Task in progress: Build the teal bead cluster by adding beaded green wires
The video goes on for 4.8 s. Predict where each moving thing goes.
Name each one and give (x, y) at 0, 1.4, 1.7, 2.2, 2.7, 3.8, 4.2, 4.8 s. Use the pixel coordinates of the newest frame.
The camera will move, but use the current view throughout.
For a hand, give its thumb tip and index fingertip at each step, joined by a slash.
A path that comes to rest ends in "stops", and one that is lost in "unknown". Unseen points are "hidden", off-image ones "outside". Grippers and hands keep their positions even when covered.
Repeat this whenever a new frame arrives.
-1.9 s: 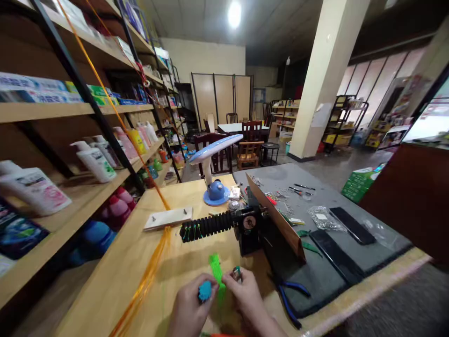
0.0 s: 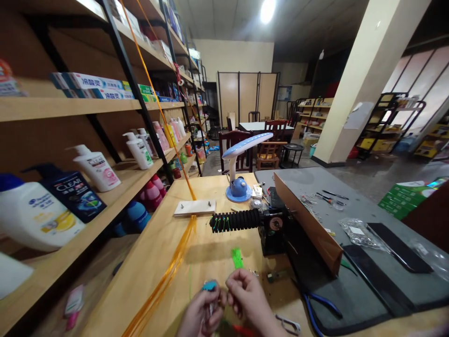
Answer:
teal bead cluster: (210, 286) (208, 287) (209, 287) (212, 288) (204, 296) (194, 286) (181, 271) (176, 270)
thin green wire: (225, 291) (220, 295) (220, 295) (222, 295) (221, 293) (211, 289) (204, 283) (203, 288)
left hand: (220, 289)/(219, 298) (219, 284)/(217, 302) (220, 285)/(219, 301) (221, 287)/(220, 299) (220, 285)/(218, 290) (211, 281)/(210, 288) (201, 264)/(195, 270) (196, 261)/(191, 271)

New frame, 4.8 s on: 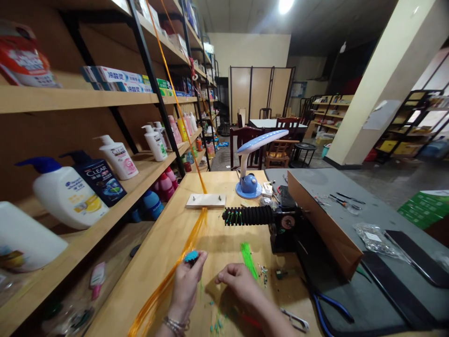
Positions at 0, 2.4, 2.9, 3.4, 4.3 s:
teal bead cluster: (191, 257) hidden hidden hidden (255, 267)
clear bag of teal beads: hidden hidden (260, 235) (254, 244) (279, 273)
right hand: (215, 273)/(216, 283) (300, 269)/(293, 270) (291, 271)/(286, 274) (277, 262)/(270, 264) (278, 274)/(284, 291)

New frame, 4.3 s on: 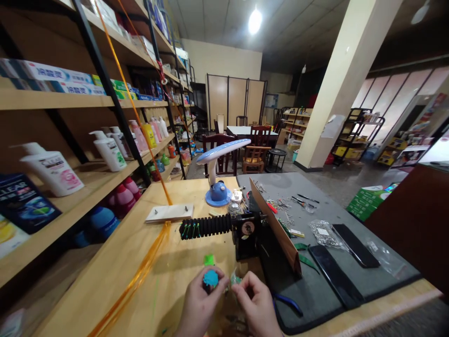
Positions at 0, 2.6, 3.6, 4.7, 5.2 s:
teal bead cluster: (210, 279) (141, 314) (141, 311) (139, 312) (135, 320)
clear bag of teal beads: (234, 280) (155, 308) stops
left hand: (230, 276)/(224, 279) (144, 320)/(147, 323) (145, 315)/(141, 325) (148, 314)/(137, 328) unknown
right hand: (233, 282)/(239, 298) (167, 308)/(156, 310) (167, 307)/(158, 309) (172, 303)/(160, 309) (173, 305)/(161, 313)

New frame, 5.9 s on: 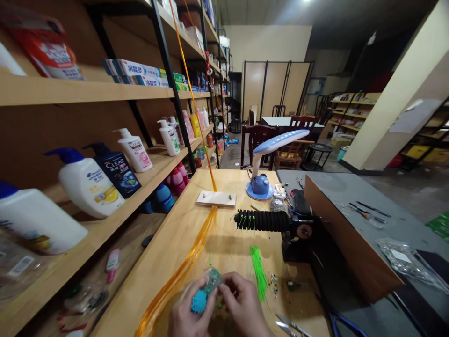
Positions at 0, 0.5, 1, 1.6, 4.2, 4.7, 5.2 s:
teal bead cluster: (199, 301) (213, 314) (228, 301) (255, 298) hidden (180, 332) (190, 325)
clear bag of teal beads: (212, 281) (227, 285) (258, 300) (287, 322) hidden hidden hidden
orange tweezers: hidden hidden outside outside outside (253, 325) (262, 329)
left hand: (214, 293)/(212, 285) (227, 298)/(225, 288) (250, 290)/(249, 288) (279, 298)/(272, 301) unknown
right hand: (220, 285)/(217, 288) (235, 284)/(232, 283) (270, 285)/(261, 289) (297, 304)/(298, 322) (271, 235)/(274, 228) (262, 319)/(258, 311) (267, 329)/(264, 333)

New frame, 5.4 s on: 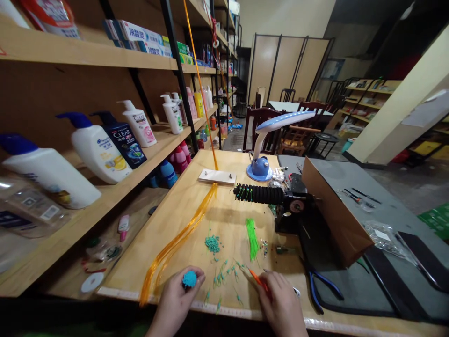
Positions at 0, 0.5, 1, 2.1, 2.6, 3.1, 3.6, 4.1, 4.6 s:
teal bead cluster: (189, 279) (211, 282) (224, 279) (229, 249) (220, 251) (201, 245) (207, 228) (205, 227) (210, 241)
orange tweezers: (256, 278) (251, 286) (256, 290) hidden (284, 273) stops
thin green wire: hidden hidden hidden hidden (239, 240) (238, 238) (235, 248) (234, 250) (227, 252)
left hand: (205, 274)/(202, 281) (225, 280)/(227, 278) (229, 280)/(235, 278) (236, 250)/(237, 257) (232, 249)/(229, 255) (213, 240)/(214, 242) (202, 233)/(212, 232) (204, 230)/(209, 231) (223, 243)/(222, 242)
right hand: (260, 281)/(259, 284) (258, 294)/(256, 297) (263, 294)/(260, 296) (263, 269)/(260, 269) (242, 232)/(238, 238) (241, 232)/(241, 242) (236, 246)/(237, 256) (233, 248)/(235, 256) (226, 247)/(228, 258)

